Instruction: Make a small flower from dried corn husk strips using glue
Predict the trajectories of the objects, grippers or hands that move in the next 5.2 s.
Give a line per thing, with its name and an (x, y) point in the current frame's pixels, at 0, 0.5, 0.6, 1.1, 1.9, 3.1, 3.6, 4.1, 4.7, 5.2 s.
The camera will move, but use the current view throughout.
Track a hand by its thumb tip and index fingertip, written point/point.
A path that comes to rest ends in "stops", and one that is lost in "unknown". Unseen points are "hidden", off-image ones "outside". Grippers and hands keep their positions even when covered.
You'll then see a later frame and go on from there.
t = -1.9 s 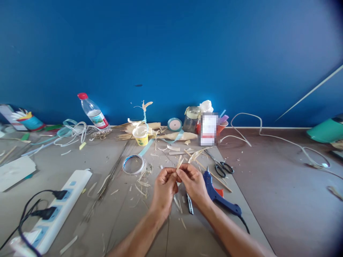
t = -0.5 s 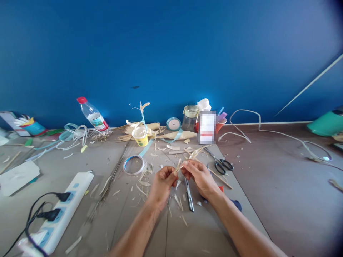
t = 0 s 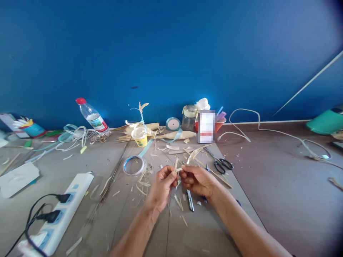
small corn husk flower on a thin stem: (176, 170) (177, 170) (178, 172) (184, 177) (186, 180) (184, 176) (187, 181) stops
left hand: (178, 172)/(176, 176) (179, 174)/(175, 177) (181, 174)/(176, 177) (187, 179)/(181, 182) (188, 182)/(183, 183) (185, 180)/(180, 182) (189, 183)/(184, 183) (188, 182)/(183, 183) (186, 182)/(182, 183) (187, 186)/(183, 186)
right hand: (182, 167)/(185, 171) (192, 157)/(192, 162) (196, 155)/(190, 159) (186, 165)/(187, 170) (184, 168)/(188, 174) (191, 158)/(188, 165) (187, 169)/(190, 175) (186, 169)/(190, 173) (190, 166)/(190, 176) (194, 162)/(198, 170)

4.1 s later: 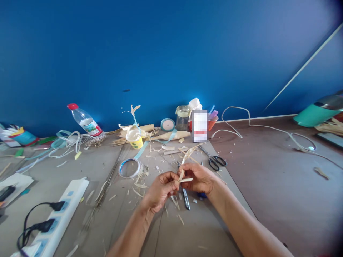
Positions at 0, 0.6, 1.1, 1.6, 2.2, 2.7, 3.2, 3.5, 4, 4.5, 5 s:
small corn husk flower on a thin stem: (180, 181) (180, 180) (181, 182) (182, 184) (181, 186) (179, 185) (169, 167) (166, 166) (174, 173) (172, 172) (174, 175)
left hand: (181, 182)/(177, 183) (180, 182)/(176, 183) (181, 185)/(177, 185) (183, 186)/(179, 186) (182, 188)/(178, 188) (180, 187)/(177, 187) (168, 172)/(166, 173) (164, 168)/(165, 171) (174, 176)/(172, 178) (171, 172)/(170, 177) (172, 172)/(173, 179)
right hand: (180, 169)/(184, 172) (182, 166)/(183, 175) (187, 161)/(191, 169) (180, 176)/(183, 181) (185, 176)/(189, 181) (196, 167)/(200, 170) (188, 156)/(186, 168) (185, 159)/(183, 169) (179, 166)/(178, 173) (180, 164)/(179, 175) (176, 172)/(180, 179)

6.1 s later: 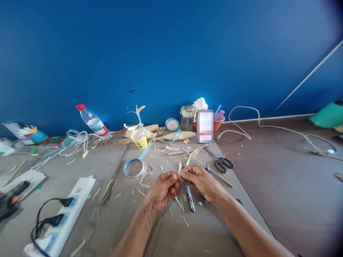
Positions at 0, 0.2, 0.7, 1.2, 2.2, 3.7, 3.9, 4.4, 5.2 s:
small corn husk flower on a thin stem: (179, 174) (179, 175) (180, 175) (177, 173) (168, 167) (162, 161) stops
blue hot glue gun: (213, 192) (213, 192) (213, 192) (213, 192) (217, 186) (182, 174) stops
left hand: (179, 176)/(176, 180) (180, 176)/(177, 180) (179, 176)/(177, 180) (177, 172)/(175, 179) (169, 169)/(166, 176) (161, 163)/(161, 169) stops
right hand: (180, 173)/(182, 178) (181, 173)/(182, 178) (182, 173)/(183, 178) (189, 167)/(188, 171) (221, 200)/(212, 178) (188, 188)/(185, 190) (188, 188)/(185, 189) (187, 189)/(184, 191) (189, 188)/(185, 187)

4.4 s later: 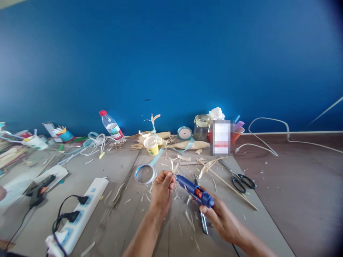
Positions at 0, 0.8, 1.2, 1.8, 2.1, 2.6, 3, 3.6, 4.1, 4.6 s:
small corn husk flower on a thin stem: (173, 171) (173, 171) (173, 170) (174, 172) (175, 173) (174, 173) (177, 176) (181, 177) (184, 183) (186, 182)
blue hot glue gun: (196, 191) (197, 190) (206, 190) (214, 180) (214, 177) (210, 184) (229, 204) (243, 207) stops
left hand: (173, 172)/(173, 178) (173, 172)/(173, 178) (173, 173)/(172, 178) (176, 176)/(174, 179) (178, 178)/(176, 181) (176, 175)/(177, 184) (178, 176)/(180, 185) (184, 184)/(181, 188) stops
right hand: (201, 206)/(197, 207) (203, 205)/(198, 203) (210, 205)/(202, 198) (215, 194)/(207, 182) (212, 188)/(208, 181) (213, 192)/(214, 183) (231, 212)/(231, 201) (216, 193)/(211, 185) (190, 176)/(190, 185) (191, 183)/(193, 185)

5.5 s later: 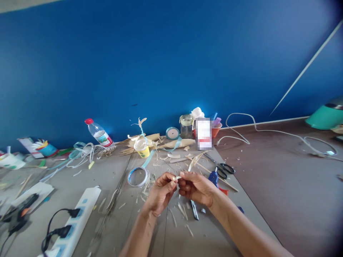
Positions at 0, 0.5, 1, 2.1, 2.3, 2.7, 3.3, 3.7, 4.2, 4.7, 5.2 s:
small corn husk flower on a thin stem: (176, 178) (167, 171) (169, 176) (169, 177) (173, 177) (176, 177) (178, 180) stops
left hand: (176, 183)/(174, 182) (171, 173)/(170, 169) (179, 178)/(175, 174) (179, 181)/(176, 179) (179, 181)/(181, 180) (179, 180)/(185, 182) (181, 183)/(180, 189) (182, 183)/(182, 188) (183, 183)/(183, 187) (182, 184)/(181, 187) (181, 183)/(179, 186)
right hand: (181, 174)/(185, 179) (184, 168)/(186, 172) (177, 178)/(176, 179) (183, 172)/(182, 172) (183, 169)/(182, 176) (187, 167)/(185, 174) (183, 171)/(184, 182) (183, 175)/(185, 180) (184, 176)/(187, 179) (189, 170)/(192, 173) (185, 167)/(185, 176)

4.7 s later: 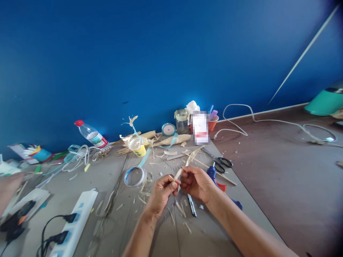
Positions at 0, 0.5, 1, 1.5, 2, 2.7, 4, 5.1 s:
small corn husk flower on a thin stem: (176, 178) (174, 178) (176, 179) (175, 179) (174, 175) (169, 174) (154, 164) (156, 164)
left hand: (177, 183)/(177, 186) (176, 182)/(174, 185) (178, 184)/(178, 188) (178, 181)/(179, 188) (174, 181)/(174, 187) (172, 178)/(174, 177) (157, 170)/(161, 173) (158, 171)/(162, 169)
right hand: (185, 167)/(188, 170) (180, 165)/(180, 175) (186, 163)/(189, 169) (177, 176)/(175, 179) (174, 186)/(171, 190) (188, 166)/(186, 167) (193, 156)/(193, 152) (176, 195)/(169, 199)

